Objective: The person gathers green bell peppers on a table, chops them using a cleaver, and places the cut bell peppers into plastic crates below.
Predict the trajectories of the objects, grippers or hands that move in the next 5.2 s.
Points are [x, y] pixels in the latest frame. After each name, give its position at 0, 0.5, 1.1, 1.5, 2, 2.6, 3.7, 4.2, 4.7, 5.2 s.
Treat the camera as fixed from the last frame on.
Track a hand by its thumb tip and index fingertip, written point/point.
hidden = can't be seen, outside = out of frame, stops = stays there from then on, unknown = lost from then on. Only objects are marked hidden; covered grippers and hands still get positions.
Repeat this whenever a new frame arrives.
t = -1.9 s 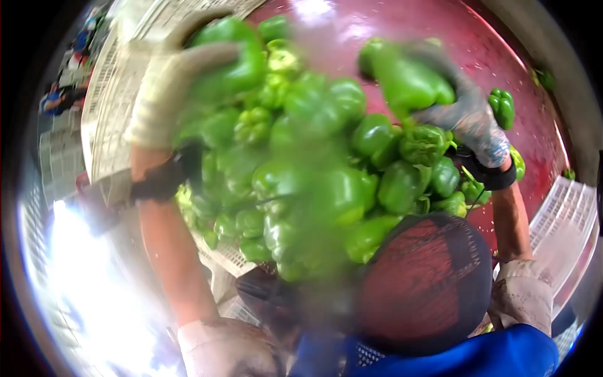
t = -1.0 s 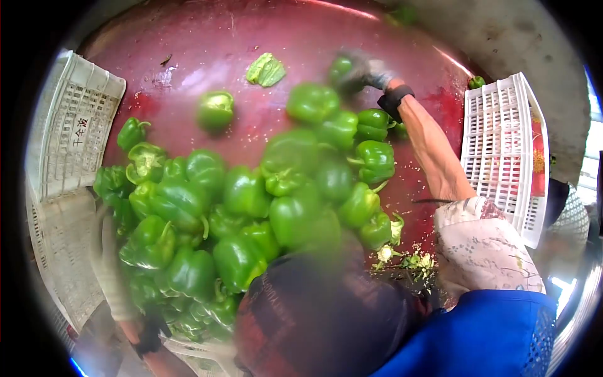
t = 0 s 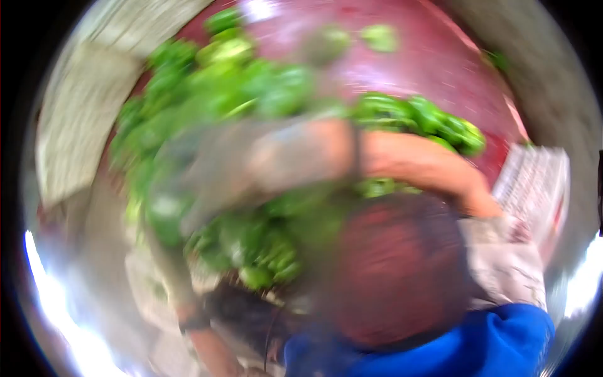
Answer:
light green bell pepper: [470, 139] [470, 139] [470, 131] [398, 129] [276, 230] [295, 257] hidden hidden hidden hidden
green bell pepper: hidden hidden [401, 143] [109, 244] hidden hidden hidden hidden hidden hidden
left hand: [170, 225]/[151, 207] [254, 161]/[225, 130] [376, 76]/[395, 95] [104, 244]/[90, 228] [210, 249]/[190, 239] [195, 241]/[193, 233] [191, 309]/[190, 303] [170, 316]/[175, 314] outside outside
right hand: [241, 197]/[205, 198] [442, 129]/[450, 107] [468, 135]/[476, 127] [384, 170]/[386, 95] [299, 247]/[263, 218] [403, 106]/[404, 94] [280, 222]/[285, 182] outside [303, 360]/[306, 358] [353, 332]/[358, 327]

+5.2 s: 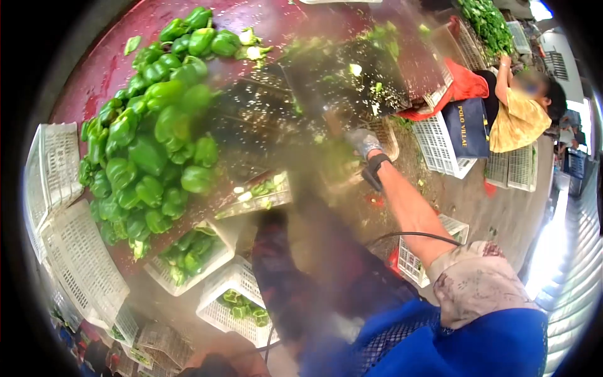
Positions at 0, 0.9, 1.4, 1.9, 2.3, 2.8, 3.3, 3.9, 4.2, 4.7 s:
cleaver with wooden handle: [311, 87] [311, 87] [311, 87] [311, 87] [287, 75] [296, 64] [273, 66] [241, 62] [233, 63] [239, 75]
green bell pepper: [197, 179] [197, 179] [197, 179] [197, 179] [197, 179] [206, 148] [254, 106] [262, 96] stops
left hand: [257, 231]/[257, 220] [247, 186]/[242, 187] [262, 188]/[264, 182] [270, 178]/[276, 172] [244, 164]/[229, 160] [220, 147]/[202, 134] [243, 102]/[241, 104] [254, 103]/[250, 100] [255, 97]/[251, 96] [199, 101]/[198, 112]
right hand: [340, 142]/[343, 136] [331, 157]/[329, 146] [285, 190]/[284, 188] [297, 174]/[296, 168] [319, 114]/[326, 100] [322, 121]/[319, 114] [292, 121]/[291, 117] [289, 109]/[291, 102] [291, 109]/[290, 107] [286, 114]/[288, 116]

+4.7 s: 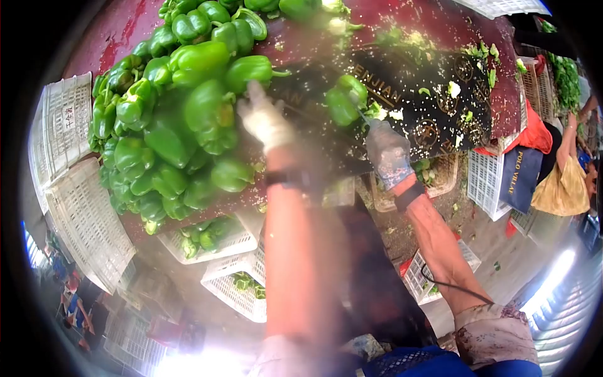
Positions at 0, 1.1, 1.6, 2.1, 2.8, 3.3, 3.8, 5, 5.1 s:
cleaver with wooden handle: [356, 106] [354, 121] [302, 101] [292, 93] [336, 140] [326, 135] [318, 172] [298, 110] [311, 103]
green bell pepper: [346, 99] [382, 92] stops
long-stemmed green bell pepper: [250, 73] [341, 111] [354, 115] [354, 115] [354, 115] [354, 115] hidden hidden hidden
green bell pepper: [209, 108] [270, 85] [279, 84] [276, 88] [342, 76] [342, 76] [342, 76] hidden hidden
green bell pepper: [232, 175] [232, 175] [232, 175] [222, 177] [304, 152] [252, 186] [252, 186] hidden hidden
green bell pepper: [219, 139] [219, 139] [219, 139] [219, 139] [219, 139] [219, 139] [227, 130] [285, 101] [296, 96]
left hand: [252, 83]/[247, 92] [256, 99]/[241, 95] [266, 96]/[260, 95] [233, 169]/[210, 176] [294, 142]/[281, 134] [220, 146]/[202, 148] [239, 117]/[208, 131] [208, 100]/[182, 98] [213, 82]/[183, 56]
right hand: [371, 133]/[372, 137] [367, 138]/[370, 138] [314, 128]/[316, 123] [307, 119]/[311, 116] [348, 169]/[351, 164] [340, 162]/[343, 160] [335, 204]/[334, 199] [312, 138]/[314, 134] [322, 134]/[324, 126]

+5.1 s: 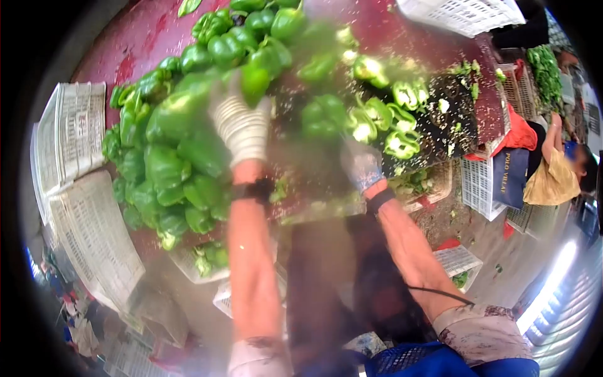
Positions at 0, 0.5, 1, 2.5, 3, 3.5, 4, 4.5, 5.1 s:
cleaver with wooden handle: [335, 123] [350, 105] [352, 114] [328, 145] [344, 134] [344, 151] [331, 144] [318, 137] [346, 114]
green bell pepper: [323, 117] [342, 91] [350, 85] hidden hidden hidden hidden hidden hidden
bright green bell pepper: [253, 83] [297, 117] [320, 124] [354, 111] [354, 111] [354, 111] hidden hidden hidden
green bell pepper: hidden [244, 106] [244, 106] [315, 142] [332, 126] [380, 80] stops
green bell pepper: hidden [263, 65] [263, 65] [263, 65] [267, 57] [268, 112] [312, 142] [313, 132] [321, 124]
left hand: [261, 100]/[238, 73] [299, 120]/[271, 126] [305, 138]/[298, 141] [311, 148]/[294, 139] [283, 48]/[240, 63] [275, 107]/[248, 103] [303, 151]/[279, 143] [311, 136]/[294, 127] [319, 106]/[311, 105]
right hand: [345, 148]/[346, 142] [362, 132]/[367, 129] [363, 143]/[364, 138] [345, 171]/[346, 166] [361, 159]/[364, 157] [356, 176]/[363, 174] [341, 184]/[339, 176] [345, 156]/[348, 155] [358, 139]/[360, 137]

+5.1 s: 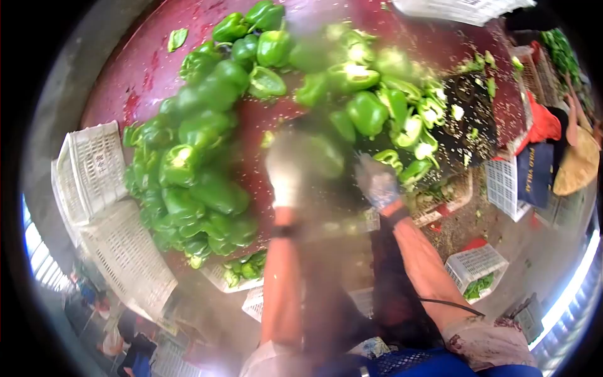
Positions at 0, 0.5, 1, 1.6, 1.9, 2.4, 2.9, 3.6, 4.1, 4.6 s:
cleaver with wooden handle: [345, 141] [322, 180] [339, 161] [323, 171] [334, 147] [336, 166] [345, 162] [329, 165] [336, 168] [332, 190]
green bell pepper: [320, 156] [345, 103] stops
green bell pepper: [229, 77] [237, 73] [306, 167] [303, 173] [320, 143] [335, 135] stops
green bell pepper: [246, 50] [246, 50] [246, 50] [246, 50] [246, 50] [228, 66] [317, 164] [314, 162] [331, 164] [328, 164]
green bell pepper: hidden hidden hidden hidden [201, 68] [201, 68] [201, 68] [201, 68] [232, 73] [282, 175]
left hand: [311, 144]/[304, 141] [238, 79]/[209, 72] [314, 167]/[291, 156] [301, 183]/[294, 179] [311, 150]/[303, 144] [245, 62]/[214, 67] [310, 168]/[291, 166] [309, 167]/[296, 164] [247, 64]/[222, 64] [289, 190]/[276, 166]
right hand: [359, 167]/[361, 165] [340, 216]/[336, 210] [355, 179]/[363, 177] [345, 194]/[341, 190] [355, 170]/[354, 166] [361, 193]/[357, 187] [358, 183]/[366, 181] [342, 185]/[340, 181] [358, 181]/[359, 180] [359, 209]/[361, 207]

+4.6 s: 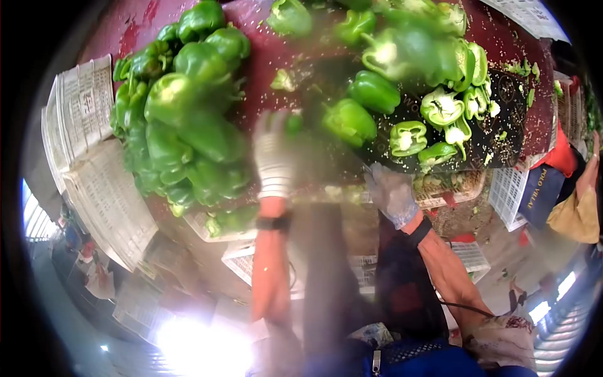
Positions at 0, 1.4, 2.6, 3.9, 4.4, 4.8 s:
cleaver with wooden handle: [347, 153] [358, 136] [382, 96] [359, 124] [358, 100] [343, 85]
green bell pepper: [292, 124] [320, 147] [366, 91] hidden hidden hidden
green bell pepper: hidden hidden outside [357, 54] [357, 54] hidden
green bell pepper: outside outside outside outside [272, 119] [337, 118]
left hand: [296, 143]/[286, 112] [344, 169]/[303, 127] [330, 29]/outside outside [274, 118]/[252, 108] [326, 127]/[312, 116]
right hand: [373, 180]/[376, 178] [361, 172]/[367, 155] [396, 131]/[397, 126] [352, 169]/[347, 148] [371, 126]/[376, 125] [368, 146]/[375, 135]

